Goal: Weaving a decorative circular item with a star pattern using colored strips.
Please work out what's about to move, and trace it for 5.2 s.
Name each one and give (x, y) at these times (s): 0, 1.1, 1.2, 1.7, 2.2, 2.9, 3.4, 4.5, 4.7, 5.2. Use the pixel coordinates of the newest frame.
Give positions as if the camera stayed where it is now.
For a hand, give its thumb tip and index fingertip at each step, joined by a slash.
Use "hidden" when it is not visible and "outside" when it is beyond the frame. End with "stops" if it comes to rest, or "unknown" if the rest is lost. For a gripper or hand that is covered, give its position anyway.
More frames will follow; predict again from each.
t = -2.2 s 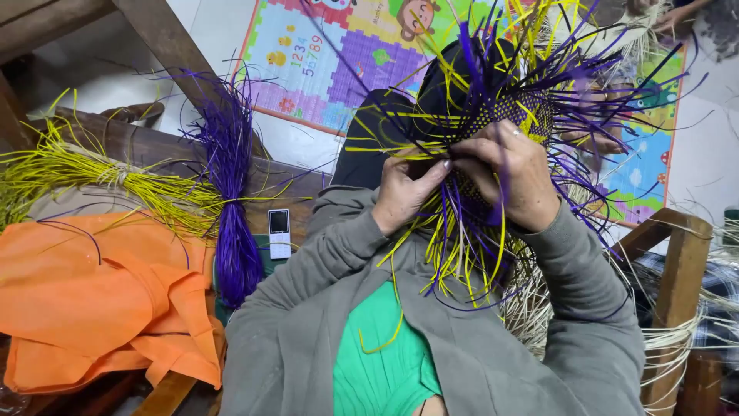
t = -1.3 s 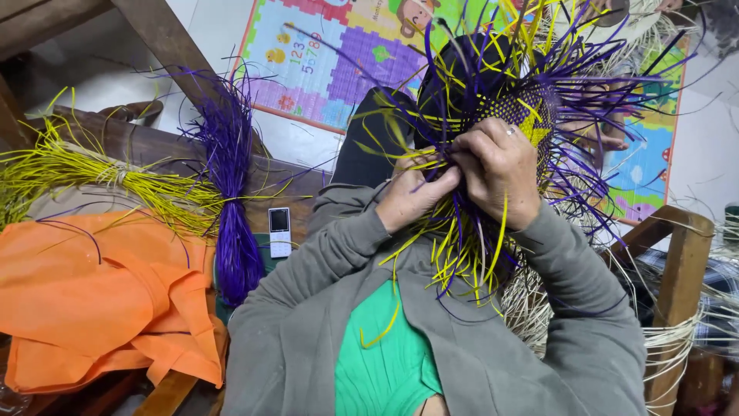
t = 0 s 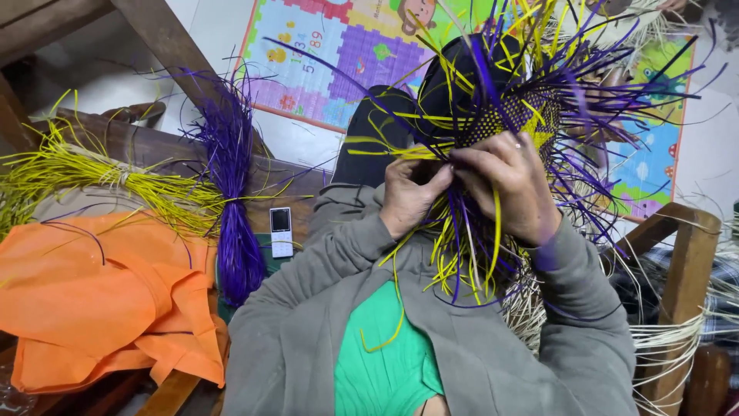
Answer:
purple and yellow woven piece with star pattern: (510, 136) (513, 140) (518, 146) (508, 159) (501, 143) (500, 137) (501, 138) (501, 135) stops
left hand: (452, 169)/(446, 164) (451, 169)/(442, 165) (448, 171)/(441, 166) (444, 179)/(438, 176) (442, 174)/(443, 171) (434, 174)/(436, 172) (435, 167)/(439, 164) (438, 164)/(438, 169) (440, 168)/(443, 162) (445, 171)/(443, 169)
right hand: (460, 168)/(453, 153) (465, 157)/(463, 151) (449, 173)/(450, 164) (386, 230)/(377, 225) (480, 174)/(476, 164) (444, 165)/(443, 158) (449, 160)/(450, 161) (450, 158)/(451, 153) (450, 157)/(447, 154) (456, 150)/(448, 151)

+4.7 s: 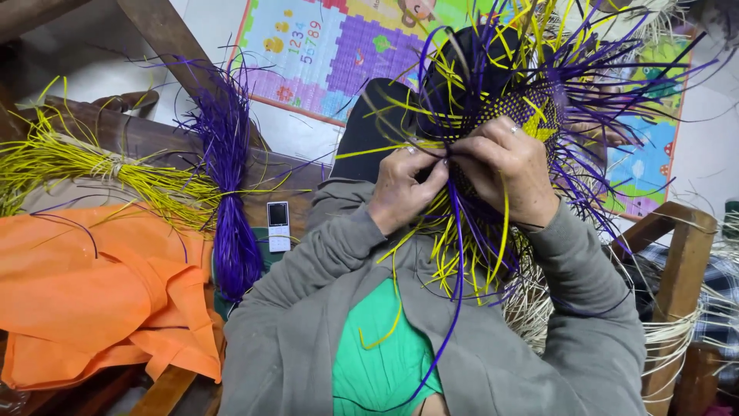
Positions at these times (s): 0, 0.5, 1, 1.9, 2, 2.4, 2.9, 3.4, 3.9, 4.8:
left hand: (446, 161)/(450, 156) (450, 165)/(449, 163) (454, 157)/(453, 162) (449, 155)/(451, 158) (449, 155)/(452, 154) (452, 151)/(451, 161) (452, 147)/(450, 160) (456, 159)/(453, 158) (455, 163)/(448, 154) (462, 171)/(454, 162)
right hand: (457, 150)/(455, 147) (463, 143)/(456, 144) (462, 147)/(458, 134) (463, 155)/(457, 148) (466, 166)/(464, 160) (475, 186)/(471, 190) (477, 194)/(474, 191) (468, 184)/(470, 180) (520, 228)/(520, 234) (478, 168)/(470, 158)

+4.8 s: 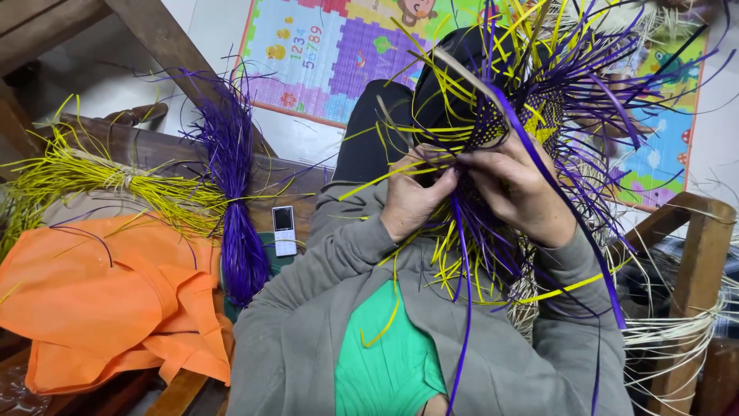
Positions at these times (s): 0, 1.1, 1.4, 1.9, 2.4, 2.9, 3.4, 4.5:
purple and yellow woven piece with star pattern: (517, 129) (514, 155) (523, 157) (517, 144) (520, 133) (517, 129) stops
left hand: (457, 171)/(449, 162) (451, 160)/(454, 153) (458, 173)/(454, 164) (445, 170)/(449, 168) (448, 168)/(453, 164) (444, 168)/(446, 156) (441, 158)/(448, 155) (444, 162)/(449, 159)
right hand: (471, 168)/(462, 158) (425, 224)/(416, 217) (408, 227)/(399, 221) (481, 171)/(482, 153) (471, 157)/(468, 154) (460, 148)/(456, 148) (461, 161)/(455, 157) (475, 168)/(467, 166)

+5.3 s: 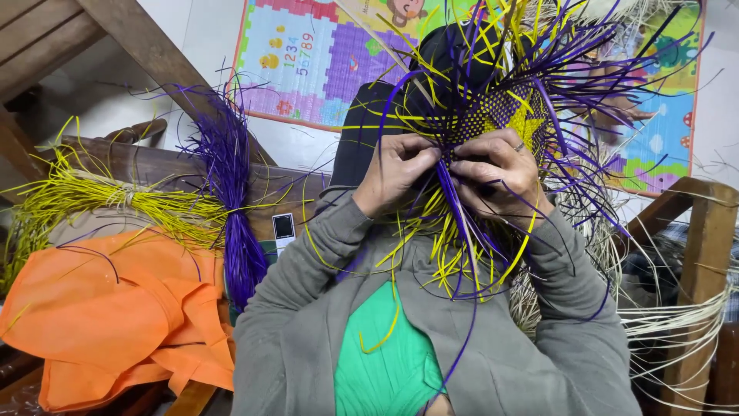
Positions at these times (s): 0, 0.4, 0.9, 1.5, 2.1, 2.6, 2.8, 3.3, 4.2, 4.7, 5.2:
left hand: (436, 155)/(440, 158) (440, 155)/(444, 157) (448, 153)/(443, 154) (456, 148)/(442, 159) (444, 154)/(445, 157) (451, 151)/(446, 157) (457, 145)/(453, 148) (449, 151)/(451, 150) (434, 149)/(441, 149) (438, 146)/(442, 149) (452, 156)/(450, 154)
right hand: (452, 174)/(452, 169) (453, 173)/(454, 169) (453, 174)/(454, 168) (457, 171)/(458, 169) (455, 172)/(467, 167) (455, 166)/(463, 165) (450, 169)/(461, 157) (458, 158)/(454, 150) (450, 155)/(448, 152) (457, 164)/(452, 163) (454, 133)/(449, 137)

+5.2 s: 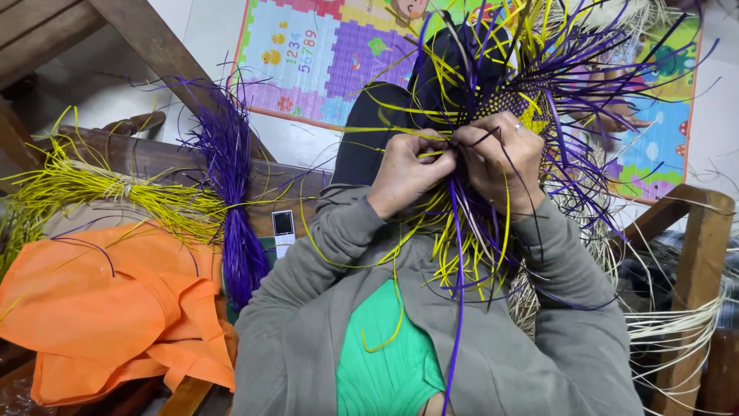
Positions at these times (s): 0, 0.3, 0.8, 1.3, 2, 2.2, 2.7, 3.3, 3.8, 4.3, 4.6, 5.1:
purple and yellow woven piece with star pattern: (508, 122) (505, 125) (510, 127) (513, 135) (511, 135) (512, 135) (513, 133) (511, 133) (505, 153) (508, 156) (512, 138) (505, 136)
left hand: (458, 157)/(456, 155) (450, 149)/(449, 145) (453, 150)/(453, 150) (457, 144)/(448, 169) (457, 157)/(447, 146) (460, 158)/(451, 146) (460, 156)/(451, 144) (455, 158)/(456, 149) (449, 156)/(442, 168) (442, 175)/(440, 173) (432, 168)/(430, 164) (426, 156)/(426, 171)
right hand: (462, 134)/(457, 138) (469, 144)/(466, 142) (463, 156)/(468, 151) (457, 175)/(461, 159) (461, 165)/(469, 150) (472, 157)/(467, 147) (478, 163)/(475, 160) (467, 164)/(468, 158) (418, 213)/(410, 203) (415, 222)/(400, 212) (465, 179)/(461, 158) (458, 177)/(454, 158)

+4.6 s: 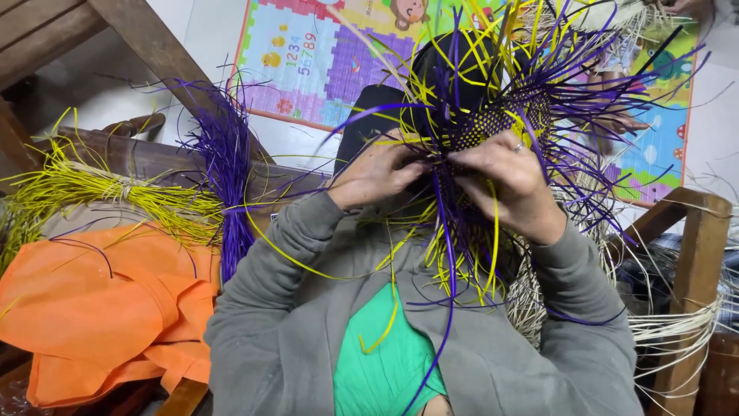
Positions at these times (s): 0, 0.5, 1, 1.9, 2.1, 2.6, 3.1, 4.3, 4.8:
left hand: (425, 169)/(423, 166) (419, 158)/(419, 173) (425, 168)/(430, 165) (428, 160)/(422, 151) (431, 161)/(430, 160) (436, 169)/(438, 165) (439, 154)/(441, 158) (439, 160)/(439, 164) (447, 165)/(446, 169)
right hand: (457, 180)/(453, 159) (451, 178)/(446, 159) (437, 155)/(436, 156) (437, 155)/(437, 157) (440, 159)/(440, 157) (447, 148)/(445, 149) (449, 150)/(448, 149) (457, 186)/(458, 186) (471, 177)/(461, 169)

